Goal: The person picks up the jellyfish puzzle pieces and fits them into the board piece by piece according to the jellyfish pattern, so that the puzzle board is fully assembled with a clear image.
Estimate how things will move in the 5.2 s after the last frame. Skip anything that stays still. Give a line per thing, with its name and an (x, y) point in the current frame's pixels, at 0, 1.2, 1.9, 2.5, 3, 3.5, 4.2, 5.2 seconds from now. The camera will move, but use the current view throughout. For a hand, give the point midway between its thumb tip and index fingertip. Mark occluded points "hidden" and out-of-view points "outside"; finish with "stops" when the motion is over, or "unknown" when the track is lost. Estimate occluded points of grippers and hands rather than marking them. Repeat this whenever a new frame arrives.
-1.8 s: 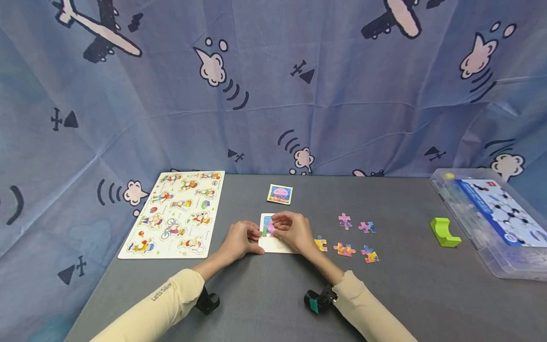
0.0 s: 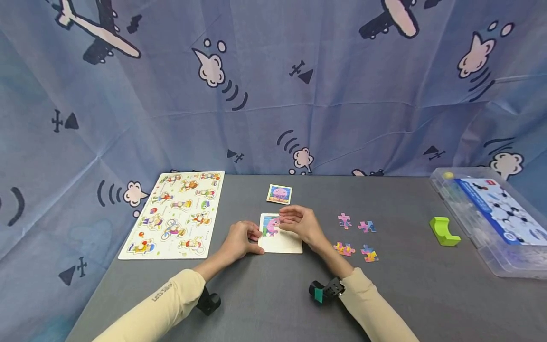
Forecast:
pink puzzle piece: (344, 220) (344, 220) (345, 220) (340, 219) (331, 222) (318, 227) (294, 229) (281, 231)
right hand: (289, 219) (354, 216) (356, 219) (352, 218) (344, 220) (331, 225) (307, 226) (292, 229)

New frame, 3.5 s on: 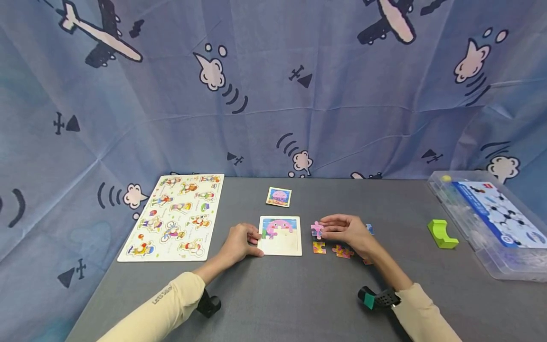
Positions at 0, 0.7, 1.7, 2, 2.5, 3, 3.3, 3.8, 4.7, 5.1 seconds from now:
pink puzzle piece: (317, 229) (294, 231) (280, 233) (278, 233) (277, 231) (276, 232) (280, 235) stops
right hand: (330, 227) (306, 229) (292, 232) (291, 233) (290, 229) (288, 229) (298, 223) (323, 219) (378, 219) (381, 226)

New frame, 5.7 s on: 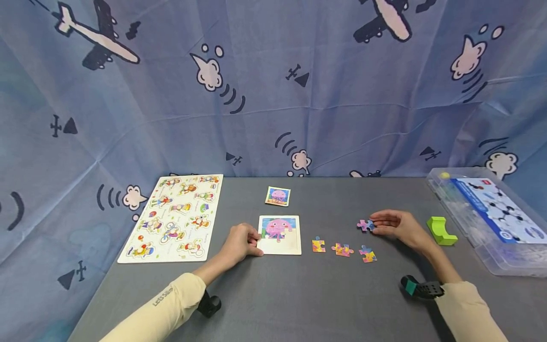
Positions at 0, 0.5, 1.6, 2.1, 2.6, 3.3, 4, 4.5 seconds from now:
pink and blue puzzle piece: (366, 225) (360, 226) (345, 227) (329, 228) (314, 227) (294, 229) (291, 230) (291, 231)
right hand: (380, 224) (376, 226) (359, 226) (344, 227) (330, 227) (310, 228) (303, 231) (303, 231)

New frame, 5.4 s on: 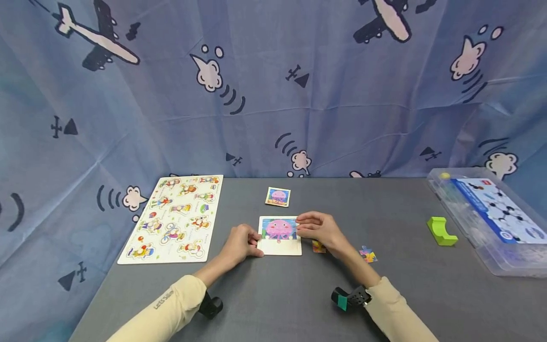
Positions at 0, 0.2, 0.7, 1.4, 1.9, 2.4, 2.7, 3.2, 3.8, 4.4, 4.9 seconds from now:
yellow and orange corner puzzle piece: (318, 247) (318, 247) (318, 247) (318, 243) (316, 241) (310, 240) (304, 240) (290, 243) (273, 243) (267, 244) (267, 244)
right hand: (307, 226) (317, 226) (334, 240) (330, 242) (329, 239) (323, 239) (318, 239) (303, 239) (285, 242) (280, 243) (280, 241)

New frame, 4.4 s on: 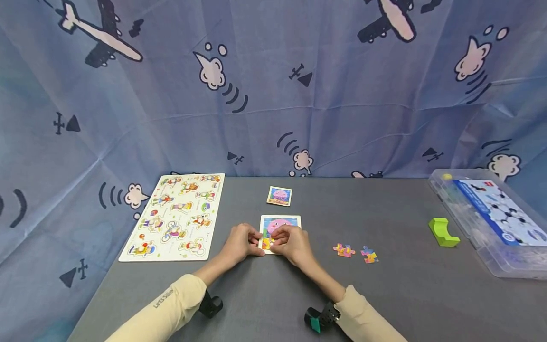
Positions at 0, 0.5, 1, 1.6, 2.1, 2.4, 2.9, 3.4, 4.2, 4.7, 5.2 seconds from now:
orange and pink puzzle piece: (344, 250) (344, 250) (344, 250) (344, 250) (344, 250) (344, 250) (344, 250) (344, 251) (334, 245) (325, 242) (314, 240)
right hand: (281, 243) (281, 240) (279, 240) (287, 234) (313, 234) (330, 236) (348, 247) (356, 250) (349, 242) (341, 240) (328, 238)

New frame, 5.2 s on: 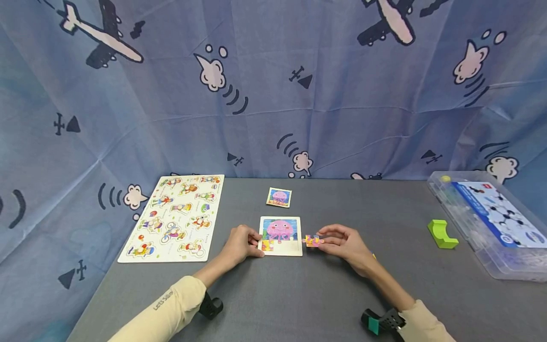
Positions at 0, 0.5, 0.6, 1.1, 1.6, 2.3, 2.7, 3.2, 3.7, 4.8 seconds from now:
orange and pink puzzle piece: (314, 241) (300, 240) (296, 240) (284, 243) (279, 244) stops
right hand: (328, 240) (313, 239) (311, 238) (298, 242) (293, 243) (293, 243) (293, 244) (293, 243) (290, 242) (335, 230)

